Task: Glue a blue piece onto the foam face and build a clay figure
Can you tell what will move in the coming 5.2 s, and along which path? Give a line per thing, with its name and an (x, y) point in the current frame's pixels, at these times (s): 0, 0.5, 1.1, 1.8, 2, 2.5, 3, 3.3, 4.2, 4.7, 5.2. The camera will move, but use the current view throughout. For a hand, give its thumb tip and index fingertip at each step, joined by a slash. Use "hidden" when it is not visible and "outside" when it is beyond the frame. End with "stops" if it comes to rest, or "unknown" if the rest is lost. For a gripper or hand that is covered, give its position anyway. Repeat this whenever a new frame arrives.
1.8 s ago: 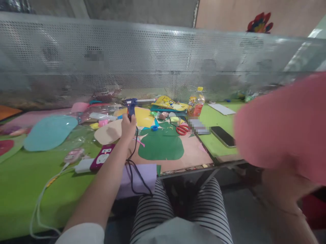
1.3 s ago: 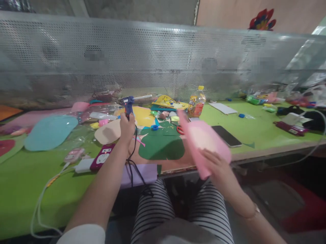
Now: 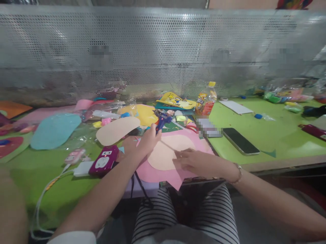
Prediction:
blue hot glue gun: (162, 120) (180, 124) (203, 110) (189, 126) (188, 124) (185, 122) (189, 121) stops
pink foam sheet with beige face: (170, 153) (165, 149) (174, 159) (173, 158) (171, 152) (169, 147) (170, 144) stops
small round blue cap: (158, 128) (158, 128) (158, 128) (157, 127) (162, 142) (168, 140) (164, 136) (160, 133) (158, 128) stops
left hand: (160, 132)/(158, 130) (177, 140)/(173, 138) (173, 165)/(173, 151) (160, 130)/(157, 127) (164, 143)/(161, 140) (170, 143)/(167, 142) (165, 138)/(166, 133) (163, 135)/(163, 129) (163, 131)/(160, 126) (159, 126)/(160, 129) (159, 127)/(159, 130)
right hand: (183, 166)/(176, 167) (171, 129)/(166, 131) (200, 114)/(193, 118) (185, 133)/(183, 135) (183, 131)/(182, 133) (181, 128)/(181, 129) (183, 128)/(182, 128) (182, 129)/(184, 135) (180, 132)/(181, 133) (185, 133)/(193, 135) (181, 132)/(184, 136)

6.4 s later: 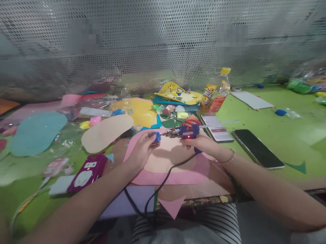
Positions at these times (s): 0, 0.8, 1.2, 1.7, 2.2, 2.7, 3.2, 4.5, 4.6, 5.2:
right hand: (180, 142)/(184, 145) (183, 140)/(191, 143) (183, 140)/(185, 141) (183, 140)/(183, 140) (182, 142)/(186, 143) (182, 142)/(184, 141) (182, 142)/(185, 142) (182, 142)/(182, 139) stops

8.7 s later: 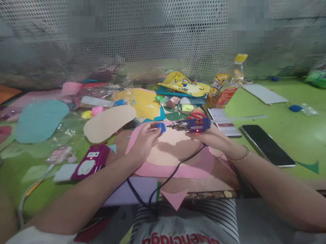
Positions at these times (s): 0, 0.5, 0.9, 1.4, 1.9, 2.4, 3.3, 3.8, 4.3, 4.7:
right hand: (187, 134)/(187, 133) (186, 135)/(185, 132) (187, 133)/(187, 132) (186, 134)/(188, 134) (187, 133)/(189, 133) (186, 134)/(188, 132) (186, 131)/(188, 132) (188, 131)/(190, 130) (189, 132)/(192, 133) (190, 133)/(193, 133)

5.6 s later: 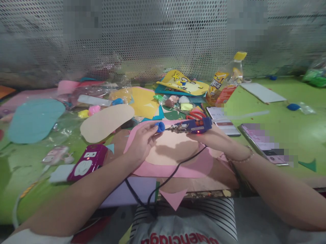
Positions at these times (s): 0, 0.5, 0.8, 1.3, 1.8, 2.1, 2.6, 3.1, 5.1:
left hand: (159, 127)/(160, 124) (160, 127)/(160, 124) (161, 128)/(161, 124) (162, 128)/(161, 126) stops
right hand: (189, 135)/(189, 134) (188, 136)/(188, 136) (188, 136)/(187, 135) (189, 135)/(190, 134) (189, 135)/(190, 134) (189, 134)/(191, 134) (189, 134)/(191, 134) (191, 134)/(193, 133) (194, 133)/(196, 131)

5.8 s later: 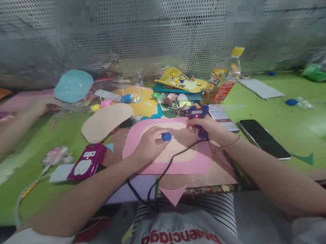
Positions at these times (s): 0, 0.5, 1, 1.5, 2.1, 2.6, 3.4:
left hand: (166, 140)/(169, 133) (167, 141)/(170, 135) (166, 139)/(170, 134) (167, 140)/(171, 134) (168, 141)/(171, 136) (164, 142)/(173, 140) (165, 141)/(172, 139)

